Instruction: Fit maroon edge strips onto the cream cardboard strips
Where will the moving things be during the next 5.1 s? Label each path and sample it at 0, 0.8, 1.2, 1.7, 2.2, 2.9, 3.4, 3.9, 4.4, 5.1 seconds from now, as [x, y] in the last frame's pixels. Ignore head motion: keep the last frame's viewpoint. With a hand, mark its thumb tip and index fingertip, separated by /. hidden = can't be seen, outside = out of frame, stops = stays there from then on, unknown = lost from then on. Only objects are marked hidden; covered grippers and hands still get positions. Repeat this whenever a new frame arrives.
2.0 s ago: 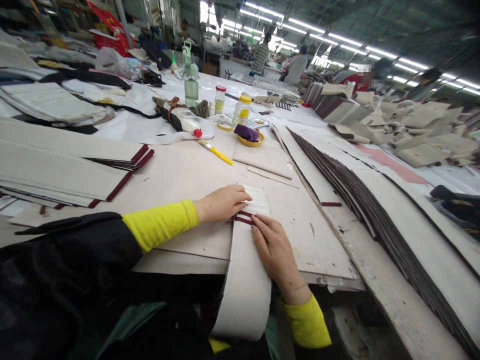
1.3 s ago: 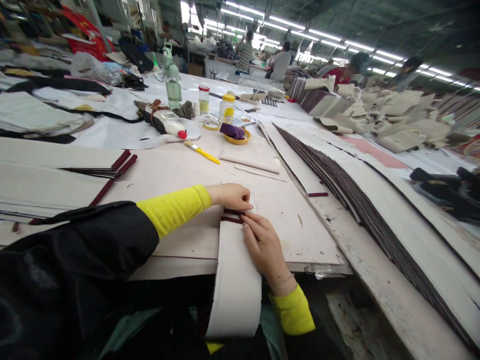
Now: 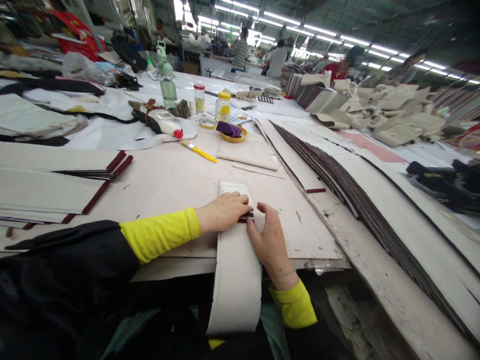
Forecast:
left hand: [244, 215]/[249, 214] [230, 215]/[232, 207] [225, 215]/[227, 213] [222, 199]/[225, 200] [230, 197]/[226, 196] [243, 202]/[251, 198] [246, 213]/[247, 208] [244, 205]/[246, 206] [227, 207]/[230, 200] [217, 207]/[224, 207]
right hand: [253, 220]/[256, 205] [236, 213]/[230, 205] [231, 216]/[228, 213] [233, 219]/[230, 209] [236, 219]/[230, 208] [241, 218]/[235, 212] [248, 216]/[256, 201] [246, 211]/[250, 189] [236, 206]/[232, 197] [231, 209]/[228, 206]

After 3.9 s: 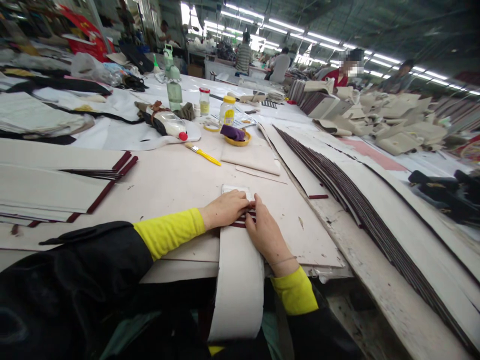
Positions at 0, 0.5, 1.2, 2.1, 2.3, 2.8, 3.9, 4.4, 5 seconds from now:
left hand: [247, 210]/[248, 211] [230, 211]/[233, 204] [221, 211]/[227, 211] [228, 197]/[225, 196] [231, 194]/[229, 195] [237, 207]/[244, 204] [243, 215]/[246, 213] [233, 214]/[235, 206] [230, 213]/[228, 211]
right hand: [249, 215]/[253, 194] [239, 210]/[235, 201] [234, 213]/[231, 210] [237, 217]/[234, 209] [238, 218]/[233, 207] [239, 222]/[232, 212] [249, 218]/[255, 195] [247, 215]/[242, 200] [236, 212]/[230, 210]

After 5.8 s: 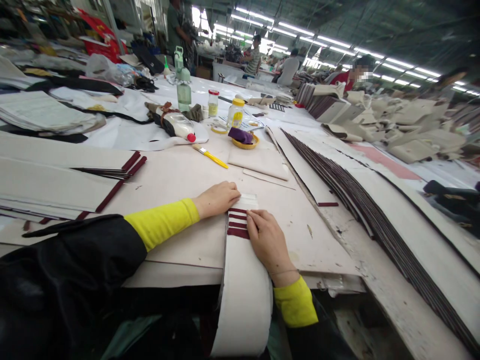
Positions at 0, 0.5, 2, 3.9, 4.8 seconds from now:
left hand: [238, 199]/[238, 200] [249, 195]/[239, 196] [252, 207]/[252, 208] [250, 196]/[239, 195] [250, 204]/[250, 206]
right hand: [250, 218]/[245, 212] [251, 219]/[244, 212] [254, 211]/[258, 191] [251, 210]/[245, 206] [253, 211]/[245, 212]

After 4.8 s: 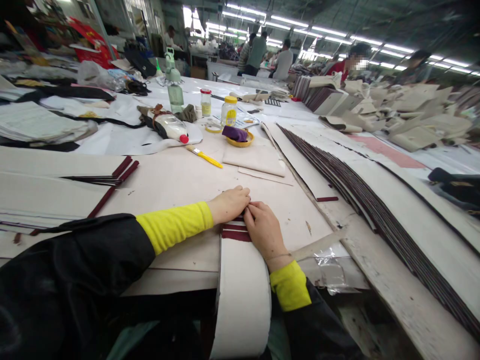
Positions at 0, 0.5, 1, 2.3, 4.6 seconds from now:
stack of cream strips with maroon ends: [244, 276] [246, 273] [248, 271] [247, 274] [217, 229]
left hand: [245, 204]/[245, 205] [243, 203]/[243, 199] [230, 205]/[231, 197] [239, 282]/[238, 223] [102, 219]/[122, 199]
right hand: [247, 211]/[240, 212] [248, 205]/[243, 194] [236, 203]/[232, 196] [260, 183]/[251, 195] [268, 236]/[260, 210]

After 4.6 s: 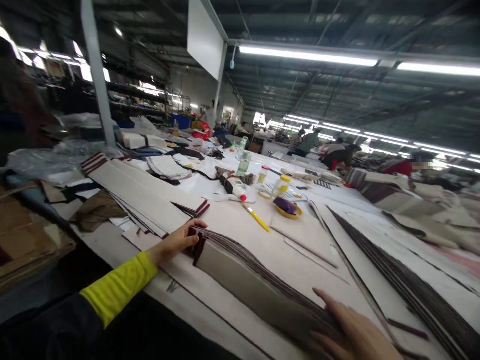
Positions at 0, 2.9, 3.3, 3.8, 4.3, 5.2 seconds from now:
stack of cream strips with maroon ends: [263, 292] [172, 211] stops
thin stack of cream strips with maroon ends: [359, 262] [359, 262] [359, 262] [353, 251] [361, 265] [389, 308]
left hand: [203, 240]/[207, 229] [233, 229]/[232, 214] [287, 287]/[294, 283] [285, 282]/[292, 282] [286, 280]/[292, 282] [284, 282]/[287, 284]
right hand: [321, 332]/[313, 292] [379, 300]/[394, 291] [379, 282]/[385, 280] [375, 274]/[383, 275] unknown

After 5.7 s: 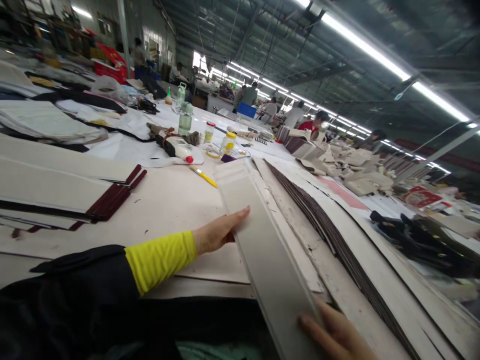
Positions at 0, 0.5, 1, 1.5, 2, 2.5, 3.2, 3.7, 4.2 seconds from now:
thin stack of cream strips with maroon ends: [266, 260] [230, 259] [232, 269] [231, 268] [234, 272] stops
left hand: [249, 211]/[255, 219] [238, 245]/[237, 238] [234, 248]/[233, 220] [225, 239]/[222, 237] [247, 234]/[248, 233] [239, 244]/[246, 237] [243, 252]/[246, 250] [240, 248]/[240, 242] [228, 248]/[228, 240]
right hand: [304, 316]/[289, 295] [234, 324]/[228, 317] [231, 271]/[226, 268] [230, 265]/[227, 266] [230, 265]/[227, 267] [231, 264]/[228, 267] [236, 265]/[231, 266] [247, 250]/[243, 232] [233, 247]/[230, 239]

